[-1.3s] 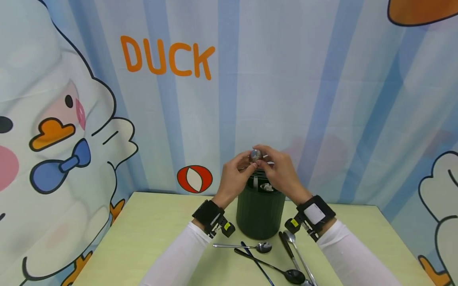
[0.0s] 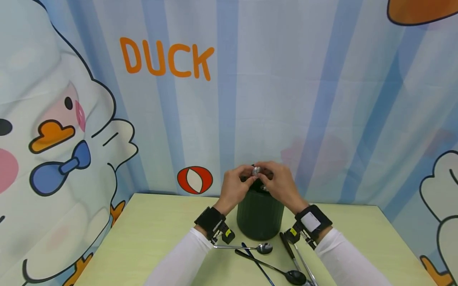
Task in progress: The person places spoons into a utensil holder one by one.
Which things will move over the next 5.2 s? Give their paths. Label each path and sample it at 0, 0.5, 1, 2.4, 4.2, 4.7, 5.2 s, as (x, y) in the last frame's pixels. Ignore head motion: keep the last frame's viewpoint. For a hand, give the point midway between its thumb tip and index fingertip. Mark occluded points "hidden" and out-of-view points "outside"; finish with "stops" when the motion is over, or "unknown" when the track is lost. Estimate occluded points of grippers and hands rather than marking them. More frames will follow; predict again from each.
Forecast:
blue spoon: (262, 270) (262, 270) (262, 270) (262, 270) (252, 260) (225, 267) (262, 281)
left hand: (254, 171) (252, 175) (252, 177) (261, 201) outside outside (264, 280)
right hand: (254, 168) (252, 172) (252, 174) (280, 202) unknown

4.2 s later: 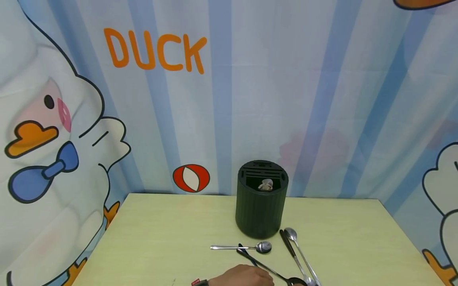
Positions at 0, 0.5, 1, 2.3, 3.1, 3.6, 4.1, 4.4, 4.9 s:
blue spoon: (252, 260) (224, 269) (263, 282) (270, 259) (270, 236) (269, 229) (267, 225) (265, 222) (264, 208)
left hand: outside outside (265, 281) (269, 254) (269, 236) (264, 218) (261, 197) (262, 193) (260, 178)

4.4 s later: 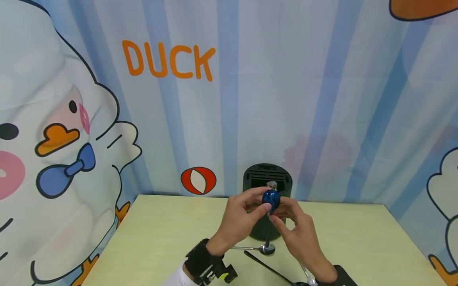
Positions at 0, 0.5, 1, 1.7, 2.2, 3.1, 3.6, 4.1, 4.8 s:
blue spoon: (269, 220) (268, 206) (267, 188) (265, 162) (262, 157) (260, 169) (261, 174) (260, 177) (264, 180)
left hand: (266, 193) (265, 179) (263, 160) (261, 139) (258, 136) (257, 154) (257, 167) (256, 172) (253, 174)
right hand: (268, 203) (269, 184) (268, 167) (266, 145) (260, 141) (259, 156) (259, 168) (258, 172) (262, 175)

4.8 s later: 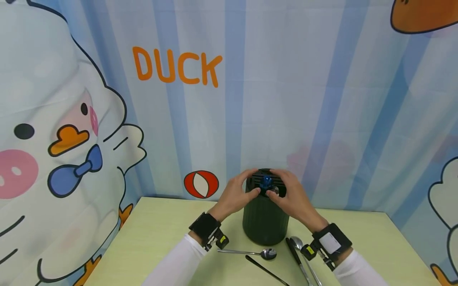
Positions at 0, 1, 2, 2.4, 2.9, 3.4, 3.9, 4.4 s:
black spoon: (278, 278) (278, 278) (282, 279) (279, 282) (281, 282) (282, 282) (280, 273) (280, 260)
left hand: (256, 177) (285, 246) (279, 281) (277, 282) outside (273, 278) (276, 271) (277, 259)
right hand: (265, 178) (290, 239) unknown

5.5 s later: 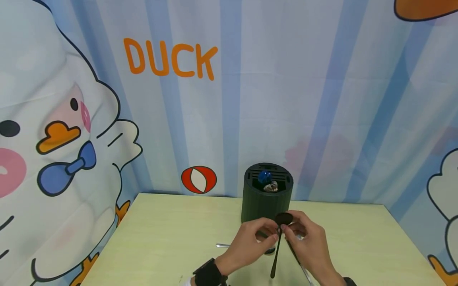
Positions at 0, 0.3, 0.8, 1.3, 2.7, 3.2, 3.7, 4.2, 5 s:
black spoon: (278, 244) (279, 244) (282, 232) (286, 216) (289, 164) (286, 163) (283, 167) (282, 172) (281, 178)
left hand: (274, 224) (277, 209) (281, 199) (284, 183) (288, 139) (286, 141) (281, 149) (279, 161) (278, 171)
right hand: (277, 213) (277, 213) (282, 205) (287, 188) (293, 143) (288, 145) (284, 152) (280, 163) (278, 173)

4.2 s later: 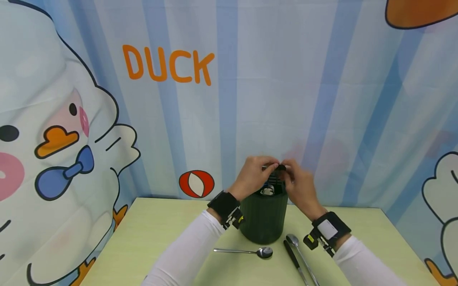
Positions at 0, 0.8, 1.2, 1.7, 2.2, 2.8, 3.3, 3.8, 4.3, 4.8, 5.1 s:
black spoon: (278, 176) (277, 182) (277, 186) (278, 188) hidden hidden hidden hidden hidden hidden hidden
silver spoon: (245, 252) (245, 252) (245, 252) (245, 252) (245, 252) (245, 252) (245, 252) (242, 247) (242, 253) (241, 261) (241, 262)
left hand: (275, 164) (274, 175) (273, 179) (265, 173) (254, 193) (243, 227) (241, 246) (233, 249) (233, 253) stops
right hand: (277, 166) (275, 176) (275, 181) (278, 182) (273, 195) (257, 232) (253, 251) (253, 255) (254, 254) (256, 258) (259, 257)

